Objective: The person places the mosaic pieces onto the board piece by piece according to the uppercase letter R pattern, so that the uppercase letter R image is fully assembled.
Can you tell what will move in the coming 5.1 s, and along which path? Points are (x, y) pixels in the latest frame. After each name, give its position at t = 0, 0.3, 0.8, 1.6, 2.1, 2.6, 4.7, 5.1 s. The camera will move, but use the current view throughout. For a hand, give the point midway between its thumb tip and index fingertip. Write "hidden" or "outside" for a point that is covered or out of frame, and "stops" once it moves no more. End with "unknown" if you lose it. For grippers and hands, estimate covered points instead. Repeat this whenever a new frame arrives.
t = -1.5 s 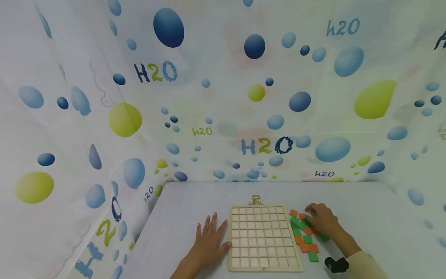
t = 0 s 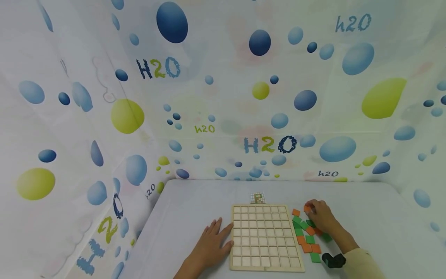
orange square tile: (307, 208) (303, 206) (289, 202) (257, 214) (252, 217) stops
green square tile: hidden hidden hidden (318, 224) (318, 224) (318, 224) (317, 213) (312, 211)
right hand: (301, 208) (296, 205) (281, 202) (249, 214) (246, 217) (246, 218) (312, 213) (307, 212)

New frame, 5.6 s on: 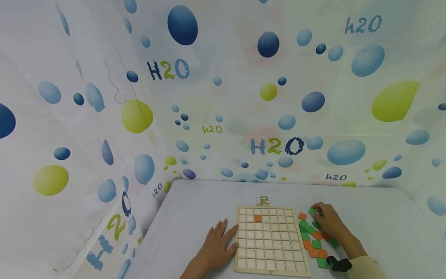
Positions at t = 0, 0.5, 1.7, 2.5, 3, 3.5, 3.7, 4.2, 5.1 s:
green square tile: (314, 211) (302, 207) (265, 219) stops
right hand: (307, 211) (295, 207) (259, 220) (261, 222) (282, 217) (297, 214) (296, 214) stops

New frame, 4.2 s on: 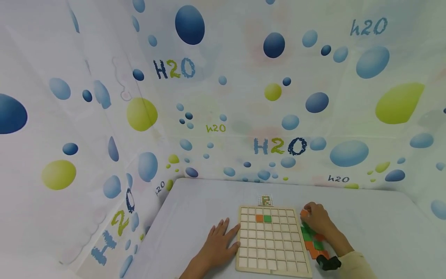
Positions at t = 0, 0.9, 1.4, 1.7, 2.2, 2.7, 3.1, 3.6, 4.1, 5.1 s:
orange square tile: (305, 214) (302, 212) (302, 212) (296, 212) (282, 215) (275, 219) stops
dark green quarter-circle tile: (318, 226) (318, 226) (318, 226) (318, 226) (318, 226) (318, 226) (318, 226) (318, 226) (321, 224) (325, 218)
right hand: (298, 213) (296, 213) (294, 212) (289, 211) (274, 215) (267, 218) (268, 220) (275, 220) (308, 222) (315, 218)

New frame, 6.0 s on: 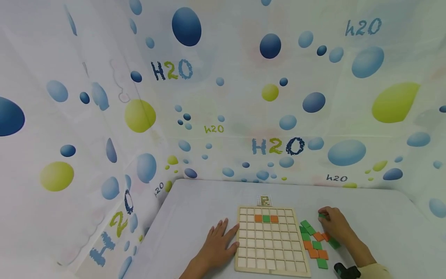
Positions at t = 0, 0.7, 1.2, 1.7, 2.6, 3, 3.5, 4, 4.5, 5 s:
dark green quarter-circle tile: (322, 215) (313, 218) (310, 215) (288, 218) (282, 220) stops
green square tile: (311, 230) (311, 230) (311, 230) hidden hidden hidden hidden (314, 230) (323, 226) (321, 224)
right hand: (314, 215) (306, 218) (302, 216) (281, 218) (275, 221) (276, 222) (295, 223) (308, 227) (313, 227) (314, 225)

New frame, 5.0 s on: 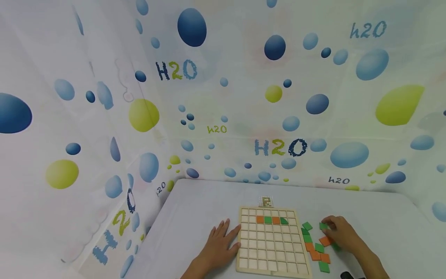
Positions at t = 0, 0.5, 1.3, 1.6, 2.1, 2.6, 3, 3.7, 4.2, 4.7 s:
green square tile: (323, 226) (315, 220) (293, 214) (280, 216) (262, 224) stops
right hand: (316, 227) (308, 220) (285, 215) (273, 218) (256, 225) (254, 229) (256, 229) (299, 225) (304, 221) (306, 220)

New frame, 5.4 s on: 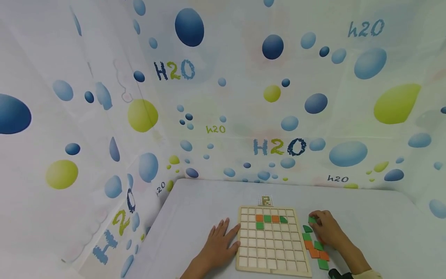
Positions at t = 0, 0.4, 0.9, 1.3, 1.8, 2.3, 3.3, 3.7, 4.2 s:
green square tile: (311, 220) (311, 223) (311, 226) (303, 220) (286, 226) stops
orange square tile: (330, 236) (330, 236) (330, 236) (330, 236) (330, 236) (330, 236) (330, 236) (328, 232) (317, 224)
right hand: (304, 220) (304, 222) (303, 225) (294, 221) (279, 226) (278, 229) (325, 236) (323, 234) (311, 225)

